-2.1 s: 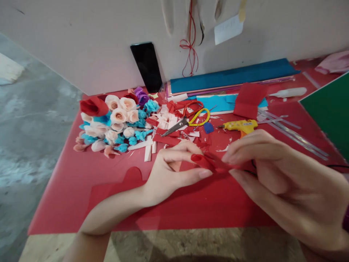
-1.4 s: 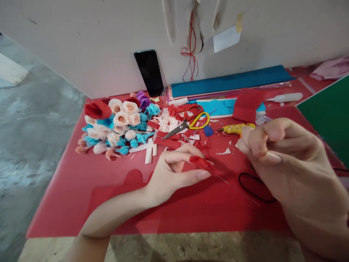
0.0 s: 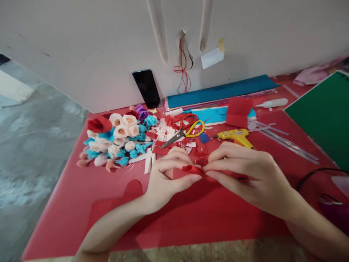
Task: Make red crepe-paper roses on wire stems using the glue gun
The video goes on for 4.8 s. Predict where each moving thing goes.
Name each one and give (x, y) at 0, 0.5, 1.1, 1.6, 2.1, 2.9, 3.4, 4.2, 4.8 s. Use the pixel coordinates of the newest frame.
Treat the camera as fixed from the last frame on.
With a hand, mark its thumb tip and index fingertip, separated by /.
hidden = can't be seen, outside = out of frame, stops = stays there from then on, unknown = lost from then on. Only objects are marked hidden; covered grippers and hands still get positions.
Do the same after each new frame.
red crepe-paper rosebud on a wire stem: (195, 170) (195, 173) (190, 179) (194, 177) (192, 174) stops
left hand: (199, 176)/(201, 172) (190, 169)/(198, 165) (190, 175)/(198, 171) (201, 184)/(205, 174) (203, 184)/(205, 176) (202, 182)/(204, 175) (204, 184)/(205, 179) stops
right hand: (211, 169)/(205, 174) (264, 119)/(266, 146) (221, 159)/(210, 143) (209, 173)/(205, 175) (232, 162)/(231, 169) (215, 171)/(205, 172) (213, 176)/(215, 183) (231, 148)/(229, 148) (223, 146)/(222, 148)

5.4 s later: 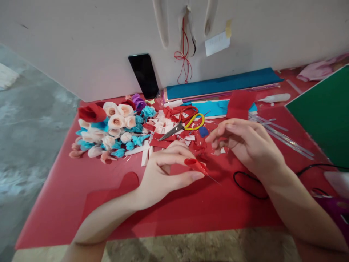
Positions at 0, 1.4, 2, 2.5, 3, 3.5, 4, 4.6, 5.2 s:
red crepe-paper rosebud on a wire stem: (197, 165) (193, 155) (190, 146) (190, 149) (190, 147) (191, 149) stops
left hand: (205, 177)/(205, 171) (201, 163)/(199, 161) (195, 151)/(191, 150) (196, 155)/(195, 153) (196, 155)/(193, 151) (197, 157)/(195, 154) stops
right hand: (224, 124)/(221, 137) (209, 136)/(199, 125) (214, 132)/(209, 121) (210, 130)/(217, 126) (214, 131)/(203, 124) (211, 137)/(219, 124) (215, 136)/(223, 125) (222, 129)/(223, 124) (214, 137)/(216, 129)

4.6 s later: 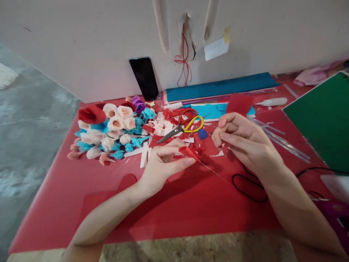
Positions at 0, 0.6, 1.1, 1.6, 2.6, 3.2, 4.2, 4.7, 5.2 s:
red crepe-paper rosebud on a wire stem: (189, 153) (190, 153) (190, 154) (190, 154) (196, 160) (194, 165) (190, 162) (189, 163) (188, 166)
left hand: (194, 160)/(195, 158) (196, 161)/(194, 159) (195, 161)/(196, 158) (197, 161)/(195, 159) (200, 167)/(202, 161) (200, 170)/(200, 165) (195, 165)/(195, 163) (193, 166)/(193, 163) (193, 170)/(194, 166)
right hand: (220, 132)/(221, 128) (212, 140)/(214, 133) (214, 137)/(215, 128) (212, 138)/(203, 123) (206, 166)/(201, 168) (207, 167)/(202, 170) (213, 145)/(202, 126) (206, 164)/(196, 158) (208, 145)/(214, 150)

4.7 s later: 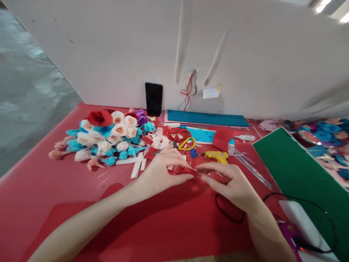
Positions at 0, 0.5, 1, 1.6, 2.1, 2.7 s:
right hand: (203, 174)/(196, 169) (204, 160)/(208, 165) (204, 166)/(196, 154) (202, 178)/(199, 182) (202, 179)/(202, 183) (222, 163)/(223, 157)

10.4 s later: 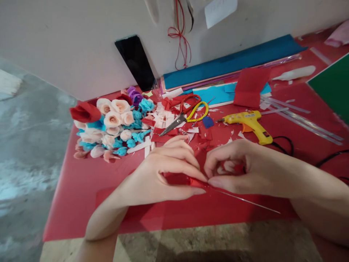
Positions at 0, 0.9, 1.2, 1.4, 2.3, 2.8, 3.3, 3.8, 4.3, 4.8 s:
left hand: (204, 191)/(205, 184) (207, 197)/(207, 194) (207, 199)/(207, 194) (207, 198)/(206, 193) (207, 190)/(208, 183) (207, 188)/(209, 181) (208, 188)/(208, 180) (206, 186)/(207, 179) (206, 186)/(207, 182) (210, 188)/(206, 184)
right hand: (208, 182)/(214, 187) (208, 192)/(218, 194) (206, 191)/(216, 193) (207, 190)/(218, 192) (212, 183)/(216, 188) (210, 182)/(216, 186) (212, 180)/(214, 185) (210, 179)/(214, 183) (208, 179)/(216, 185) (210, 179)/(217, 184)

